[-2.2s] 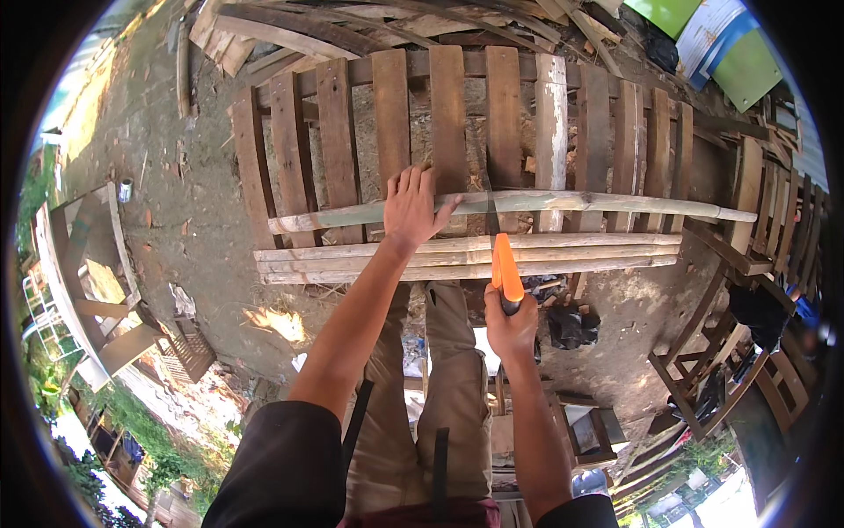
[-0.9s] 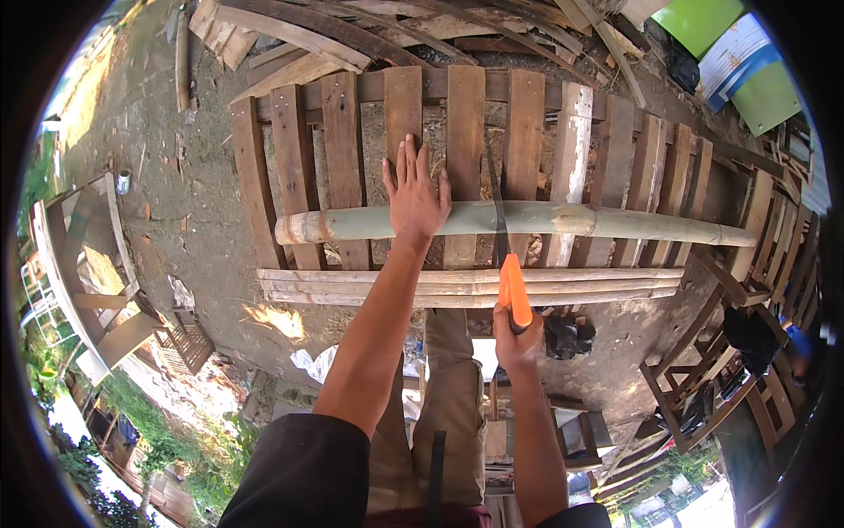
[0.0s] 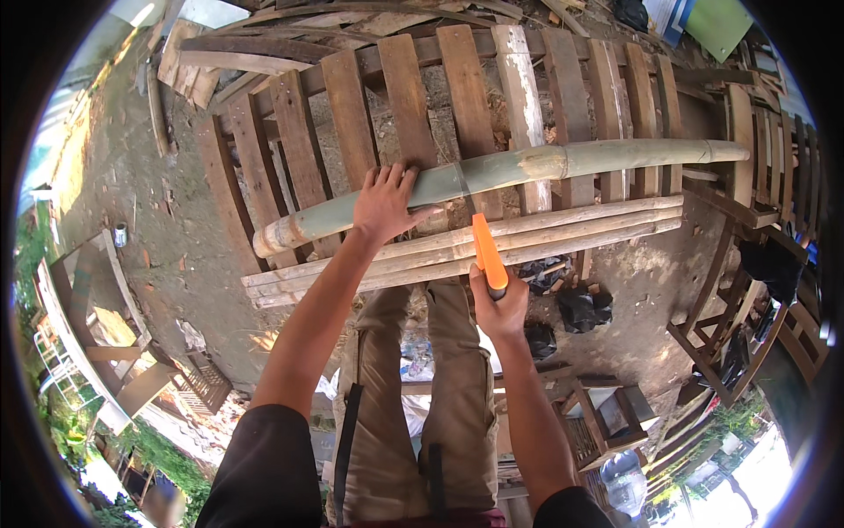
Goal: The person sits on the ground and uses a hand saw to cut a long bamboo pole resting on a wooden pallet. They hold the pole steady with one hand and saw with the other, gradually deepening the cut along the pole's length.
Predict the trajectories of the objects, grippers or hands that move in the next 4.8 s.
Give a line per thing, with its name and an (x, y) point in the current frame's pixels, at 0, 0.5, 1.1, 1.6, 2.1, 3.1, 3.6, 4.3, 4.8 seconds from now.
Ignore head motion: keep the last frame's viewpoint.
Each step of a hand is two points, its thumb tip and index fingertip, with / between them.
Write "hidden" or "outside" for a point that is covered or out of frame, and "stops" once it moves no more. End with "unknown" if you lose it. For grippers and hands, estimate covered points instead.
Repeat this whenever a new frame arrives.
long green split bamboo pole: (498, 169) (511, 188) (533, 226) (531, 211) (524, 197) (491, 198) (488, 201) (505, 207) (502, 174)
hand saw with orange handle: (475, 214) (487, 234) (562, 207) (486, 95) (477, 90) (471, 262) (510, 269) (577, 275) (520, 285)
left hand: (434, 205)/(410, 169) (414, 238)/(412, 196) (441, 279)/(428, 298) (402, 263)/(376, 266) (391, 255)/(353, 269) (428, 242)/(399, 206) (440, 241)/(414, 204) (446, 265)/(425, 236) (465, 201)/(442, 170)
right hand: (475, 273)/(478, 278) (491, 316)/(493, 319) (520, 290)/(520, 291) (483, 192)/(492, 173) (467, 188)/(477, 177) (477, 325)/(480, 329) (511, 332)/(512, 333) (546, 357)/(542, 364) (503, 359)/(508, 364)

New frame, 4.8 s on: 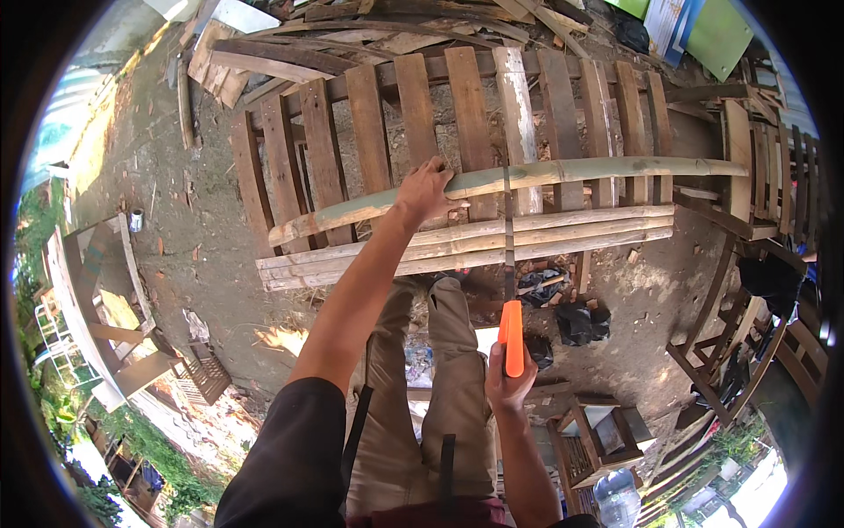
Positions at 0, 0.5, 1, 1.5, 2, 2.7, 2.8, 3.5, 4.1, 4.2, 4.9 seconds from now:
long green split bamboo pole: (498, 180) (496, 176) (496, 171) (496, 167) (496, 165) (497, 170) (494, 167) (495, 160) (499, 167) stops
hand saw with orange handle: (509, 275) (487, 267) (485, 269) (491, 283) (477, 240) (480, 234) (490, 276) (474, 217) (477, 208) (474, 214) (552, 257)
left hand: (464, 202)/(445, 175) (431, 189)/(425, 175) (424, 185)/(423, 172) (423, 186)/(422, 173) (425, 182)/(422, 170) (426, 191)/(425, 173) (426, 185)/(424, 169) (422, 166)/(417, 158) (424, 179)/(420, 170) (427, 180)/(423, 169) (410, 209)/(402, 170)
right hand: (491, 343)/(496, 349) (484, 339)/(490, 352) (490, 345)/(494, 356) (492, 361)/(494, 361) (483, 305)/(483, 305) (489, 311)/(489, 320) (497, 340)/(495, 345) (482, 287)/(482, 292) (482, 287)/(483, 292) (477, 277)/(480, 290) (522, 333)/(519, 340)

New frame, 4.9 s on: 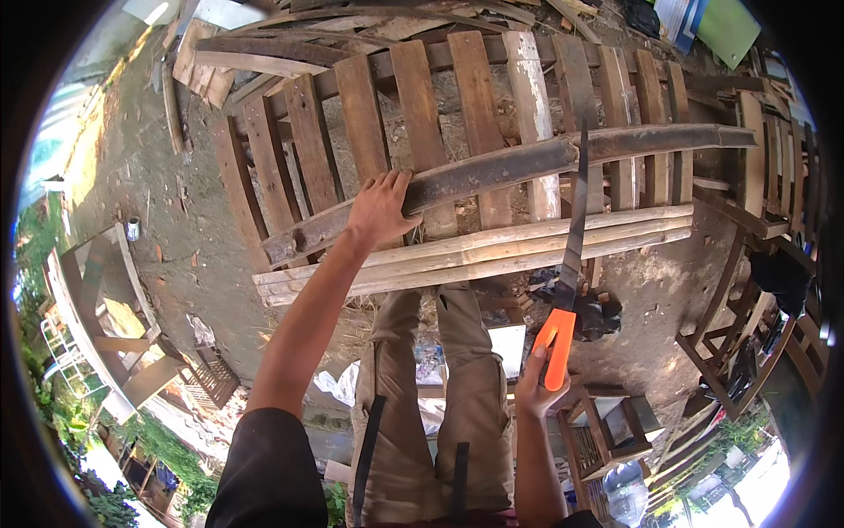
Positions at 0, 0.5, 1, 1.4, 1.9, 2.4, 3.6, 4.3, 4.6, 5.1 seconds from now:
long green split bamboo pole: (512, 165) (562, 190) (549, 194) (547, 188) (528, 173) (509, 178) (509, 175) (503, 142) (493, 145) (497, 150)
hand saw with orange handle: (571, 267) (530, 117) (487, 117) (479, 109) (556, 196) (519, 269) (535, 283) (506, 292) (503, 292) (496, 226)
left hand: (415, 214)/(404, 172) (422, 274)/(410, 232) (406, 284)/(396, 248) (403, 282)/(400, 246) (414, 230)/(394, 196) (426, 225)/(402, 190) (441, 212)/(423, 200) (437, 192)/(415, 153) (423, 153)/(402, 137) (422, 157)/(413, 162)
right hand: (539, 349)/(535, 355) (518, 207)/(527, 190) (496, 203)/(497, 189) (488, 192)/(497, 172) (513, 263)/(529, 262) (499, 335)/(504, 336) (515, 364)/(517, 368) (497, 368)/(506, 368) (497, 389)/(518, 369) (514, 307)/(539, 297)

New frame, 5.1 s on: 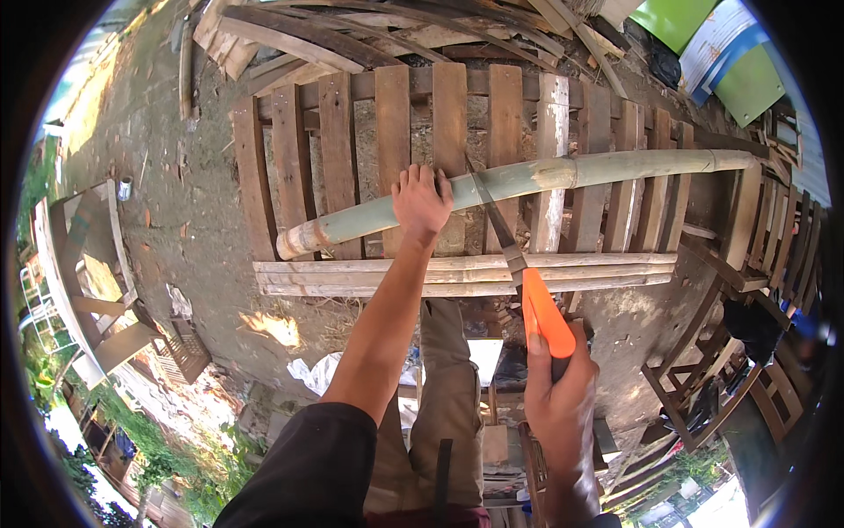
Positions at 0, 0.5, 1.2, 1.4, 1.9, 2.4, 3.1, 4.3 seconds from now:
long green split bamboo pole: (512, 181) (513, 179) (517, 216) stops
hand saw with orange handle: (518, 267) (505, 218) (502, 272) (501, 271) (481, 310) (492, 281) (474, 257) (466, 227)
left hand: (441, 175)/(431, 178) (447, 177)/(433, 179) (449, 194)/(439, 189) (443, 198)/(434, 194) (442, 187)/(432, 187) (442, 193)/(433, 195) (438, 188)/(427, 191) (443, 193)/(435, 193)
right hand: (525, 337)/(543, 329) (512, 249)/(522, 271) (499, 316)/(508, 322) (501, 313)/(507, 322) (473, 357)/(470, 363) (495, 339)/(495, 340) (460, 299)/(460, 310) (435, 248)/(441, 256)

